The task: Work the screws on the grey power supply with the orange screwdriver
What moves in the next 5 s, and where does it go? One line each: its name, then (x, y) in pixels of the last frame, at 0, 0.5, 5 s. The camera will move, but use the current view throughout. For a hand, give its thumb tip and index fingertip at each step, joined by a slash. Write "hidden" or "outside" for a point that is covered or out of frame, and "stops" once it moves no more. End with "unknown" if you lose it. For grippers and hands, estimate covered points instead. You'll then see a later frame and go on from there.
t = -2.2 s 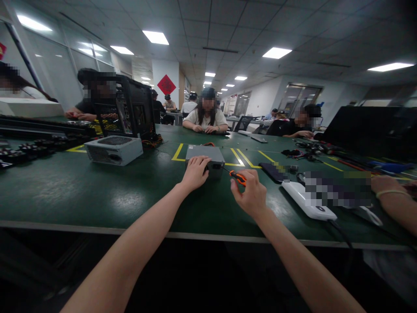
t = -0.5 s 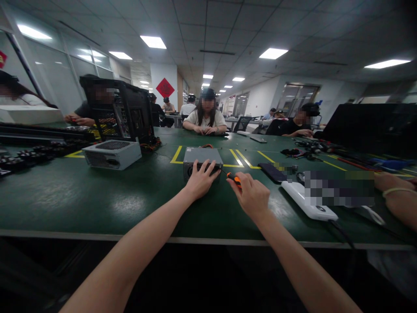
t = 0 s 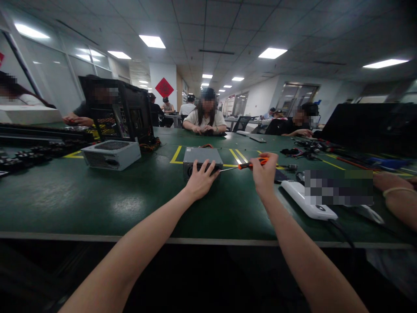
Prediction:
grey power supply: (203, 161) (198, 158) (41, 161)
orange and black screwdriver: (248, 165) (224, 180) (140, 182)
left hand: (212, 179)/(221, 171) (204, 175)/(207, 163) unknown
right hand: (250, 159)/(257, 155) (214, 157)/(217, 165) (90, 184)/(117, 159)

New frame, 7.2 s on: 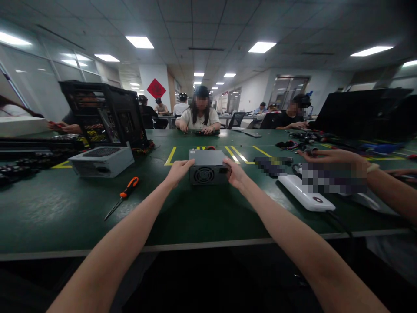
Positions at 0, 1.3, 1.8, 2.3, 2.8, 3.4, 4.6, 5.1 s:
orange and black screwdriver: (124, 195) (124, 194) (158, 175) (232, 172) (229, 178) (232, 182) (235, 195) (220, 216)
left hand: (194, 161)/(194, 168) (146, 181)/(130, 182) (167, 178)/(159, 177) (226, 172)/(221, 173) (223, 187)/(221, 186) (224, 187)/(225, 189) (210, 188)/(214, 182) (208, 182)/(209, 176)

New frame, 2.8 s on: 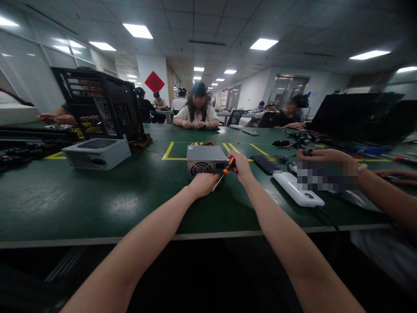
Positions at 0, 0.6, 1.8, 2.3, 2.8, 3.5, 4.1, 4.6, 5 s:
orange and black screwdriver: (227, 170) (229, 174) (233, 184) (219, 203) (219, 203) (229, 190) (219, 199) (219, 200) (217, 194)
left hand: (220, 181)/(218, 180) (221, 182)/(222, 183) (207, 182)/(212, 176) (205, 176)/(206, 170) (206, 177)/(207, 171) (204, 175)/(208, 175) (208, 172)/(210, 178) (208, 174)/(209, 177) (204, 172)/(205, 171)
right hand: (230, 152)/(230, 158) (230, 150)/(229, 158) (236, 176)/(237, 179) (220, 211)/(220, 206) (220, 211)/(220, 206) (230, 198)/(229, 193) (220, 210)/(219, 204) (221, 211)/(220, 206) (221, 204)/(216, 195)

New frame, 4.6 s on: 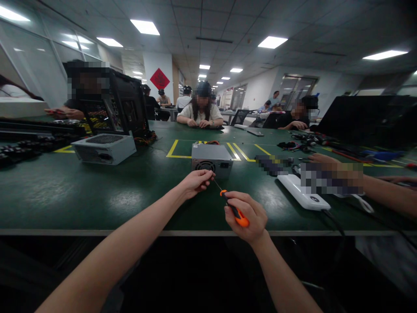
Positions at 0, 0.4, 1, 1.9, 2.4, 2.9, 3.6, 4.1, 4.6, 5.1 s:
orange and black screwdriver: (227, 199) (224, 193) (219, 197) (229, 190) (230, 188) (229, 187) (239, 190) (244, 190) (270, 190) (262, 189)
left hand: (214, 173)/(214, 176) (210, 171)/(210, 170) (212, 168)/(211, 168) (216, 169)/(220, 170) (218, 169)/(222, 171) (218, 166)/(220, 156) (208, 180)/(211, 180) (213, 179)/(212, 180) (223, 182)/(225, 182) (225, 187)/(227, 188)
right hand: (227, 210)/(227, 204) (227, 203)/(223, 194) (218, 198)/(221, 188) (229, 188)/(229, 184) (229, 188)/(229, 184) (228, 186)/(231, 183) (244, 197)/(244, 191) (253, 197)/(256, 194) (282, 193)/(297, 184) (265, 190)/(288, 176)

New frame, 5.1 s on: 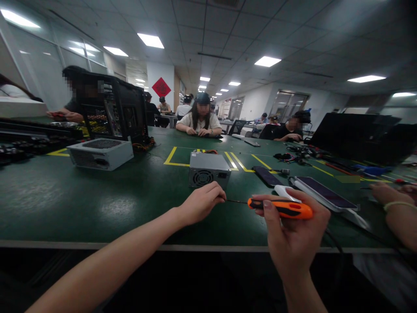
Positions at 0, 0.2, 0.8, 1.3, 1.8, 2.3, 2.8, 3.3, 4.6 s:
orange and black screwdriver: (262, 204) (258, 204) (247, 196) (234, 190) (228, 190) (228, 192) (226, 193) (220, 197) (216, 196)
left hand: (223, 199)/(225, 200) (222, 200)/(224, 201) (216, 194)/(220, 190) (213, 187)/(217, 183) (214, 182)/(219, 177) (215, 182)/(220, 177) (209, 176)/(215, 170) (201, 174)/(204, 170) (202, 177)/(208, 169)
right hand: (265, 206)/(287, 192) (254, 209)/(282, 188) (245, 203)/(261, 191) (234, 200)/(237, 192) (230, 201)/(225, 195) (231, 201)/(225, 195) (228, 202)/(225, 197) (219, 211)/(216, 209) (219, 217)/(214, 204)

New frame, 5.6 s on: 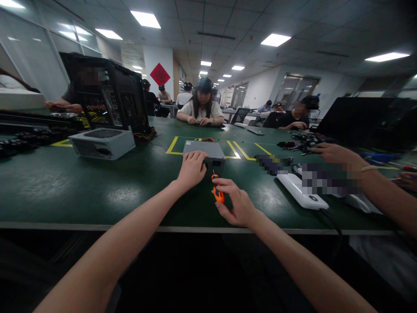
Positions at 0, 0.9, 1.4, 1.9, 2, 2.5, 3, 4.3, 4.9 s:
orange and black screwdriver: (216, 183) (219, 170) (221, 172) (220, 173) (221, 173) (220, 174) (221, 172) (219, 174) (218, 180)
right hand: (217, 204)/(215, 190) (218, 181)/(221, 175) (221, 184)/(217, 177) (220, 183)/(217, 178) (219, 184)/(217, 180) (220, 185)/(216, 179) (221, 183)/(217, 178) (221, 188)/(218, 181) (217, 191)/(217, 181)

